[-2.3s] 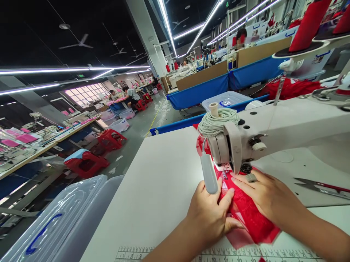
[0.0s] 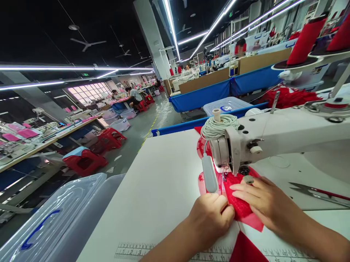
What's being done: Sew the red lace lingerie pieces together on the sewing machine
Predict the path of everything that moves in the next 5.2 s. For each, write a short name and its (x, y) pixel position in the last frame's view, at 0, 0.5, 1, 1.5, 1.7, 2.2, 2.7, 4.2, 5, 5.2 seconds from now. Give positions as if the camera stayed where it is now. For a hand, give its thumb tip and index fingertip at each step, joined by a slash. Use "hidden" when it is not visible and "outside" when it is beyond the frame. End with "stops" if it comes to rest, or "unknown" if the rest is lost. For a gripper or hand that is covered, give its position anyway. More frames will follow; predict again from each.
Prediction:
red lace lingerie piece: (240, 198) (232, 187) (233, 185) (236, 192) (237, 193) (236, 193) (236, 193) (235, 189) (233, 185) (232, 185)
left hand: (230, 209)/(226, 215) (214, 185)/(227, 188) (224, 187)/(220, 198) (229, 202)/(231, 205) (242, 218)/(234, 209) outside/(234, 205) (264, 255)/(234, 203) (264, 253)/(235, 201) (268, 259)/(234, 198) outside/(234, 199)
right hand: (251, 200)/(231, 195) (244, 185)/(235, 183) (249, 187)/(240, 189) (263, 202)/(241, 201) (263, 201)/(245, 201) (265, 204)/(244, 200) (263, 202)/(245, 199) (256, 193)/(246, 196) (259, 197)/(240, 198) (257, 195)/(241, 199)

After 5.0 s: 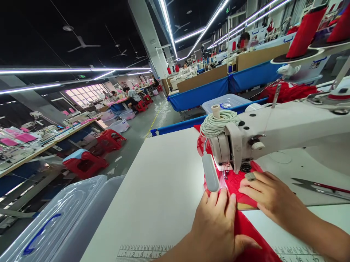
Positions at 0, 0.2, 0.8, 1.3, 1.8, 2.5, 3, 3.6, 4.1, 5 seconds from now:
red lace lingerie piece: (234, 182) (233, 182) (232, 179) (232, 178) (230, 176) (227, 175) (225, 174) (221, 173) (216, 172) (204, 171)
red lace lingerie piece: (253, 242) (253, 242) (254, 242) (253, 240) (253, 237) (253, 235) (254, 235) (254, 232) (243, 215) (229, 200)
red lace lingerie piece: (203, 145) (203, 145) (203, 145) (203, 145) (203, 145) (203, 145) (203, 145) (203, 145) (203, 145) (190, 153)
left hand: (272, 257)/(236, 196) (274, 260)/(236, 196) (265, 236)/(234, 188) (260, 229)/(235, 180) (265, 242)/(236, 185) (260, 224)/(234, 180) (253, 221)/(232, 185) (246, 209)/(230, 184) (237, 202)/(227, 181) (184, 172)/(189, 168)
right hand: (261, 194)/(242, 195) (260, 191)/(243, 196) (254, 185)/(244, 193) (255, 188)/(239, 190) (252, 193)/(234, 194) (246, 191)/(233, 192) (249, 192)/(232, 190) (247, 191)/(233, 191) (246, 188)/(232, 188) (244, 190)/(248, 203)

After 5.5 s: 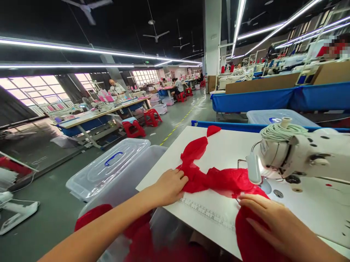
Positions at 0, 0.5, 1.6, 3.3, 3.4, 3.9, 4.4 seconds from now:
red lace lingerie piece: (232, 174) (228, 179) (225, 182) (224, 178) (224, 178) (246, 197) (240, 194)
red lace lingerie piece: (257, 213) (255, 235) (274, 230) (269, 237) (270, 240) (285, 261) (269, 245)
left hand: (184, 189)/(186, 188) (226, 195)/(230, 177) (224, 165)/(233, 171) (226, 161)/(229, 166) (226, 162)/(229, 167) outside/(262, 250) (248, 177)/(230, 179)

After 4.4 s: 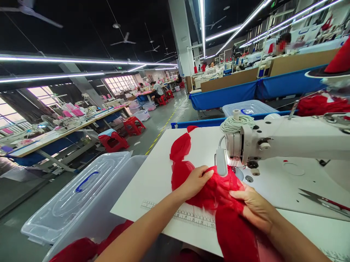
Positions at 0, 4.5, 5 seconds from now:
red lace lingerie piece: (219, 189) (214, 147) (214, 147)
red lace lingerie piece: (240, 237) (264, 228) (261, 229)
left hand: (218, 172)/(205, 178) (247, 217)/(251, 219) (239, 237)/(242, 215)
right hand: (226, 193)/(220, 175) (280, 226)/(262, 214) (271, 196)/(271, 199)

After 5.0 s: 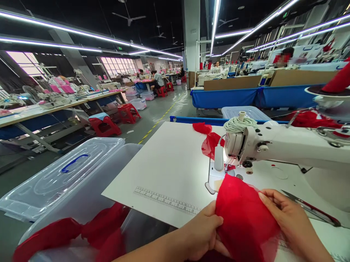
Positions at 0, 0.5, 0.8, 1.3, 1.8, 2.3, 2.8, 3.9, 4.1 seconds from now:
red lace lingerie piece: (246, 218) (234, 223) (238, 224) (242, 218) (238, 219) (235, 209) (233, 203) (231, 199) (230, 200)
left hand: (227, 223)/(231, 206) (244, 191)/(229, 194) (234, 189)/(228, 190) (222, 195)/(232, 196) (224, 193)/(232, 193) (219, 177)/(217, 181) (229, 186)/(225, 189) (221, 175)/(225, 177) (220, 174)/(224, 178)
right hand: (258, 192)/(256, 195) (237, 210)/(233, 211) (241, 186)/(241, 189) (240, 178)/(242, 183) (236, 187)/(232, 189) (239, 194)/(226, 183) (243, 194)/(228, 180) (242, 189)/(229, 177) (240, 188)/(228, 177)

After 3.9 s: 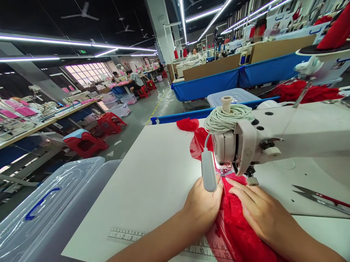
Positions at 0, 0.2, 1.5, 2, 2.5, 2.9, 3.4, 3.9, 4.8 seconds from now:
red lace lingerie piece: (236, 222) (236, 224) (241, 222) (240, 217) (244, 221) (244, 220) (244, 218) (244, 220) (245, 214)
left hand: (218, 188)/(223, 188) (217, 187)/(222, 189) (237, 218)/(220, 205) (254, 256)/(230, 196) (246, 238)/(229, 188) (248, 243)/(227, 203) (255, 253)/(231, 198) (254, 251)/(230, 192) (245, 232)/(225, 204)
right hand: (248, 202)/(228, 189) (245, 201)/(227, 188) (253, 204)/(234, 198) (256, 204)/(235, 197) (254, 199)/(236, 197) (251, 204)/(233, 200) (256, 203)/(235, 199) (258, 203)/(234, 197) (252, 199)/(233, 193)

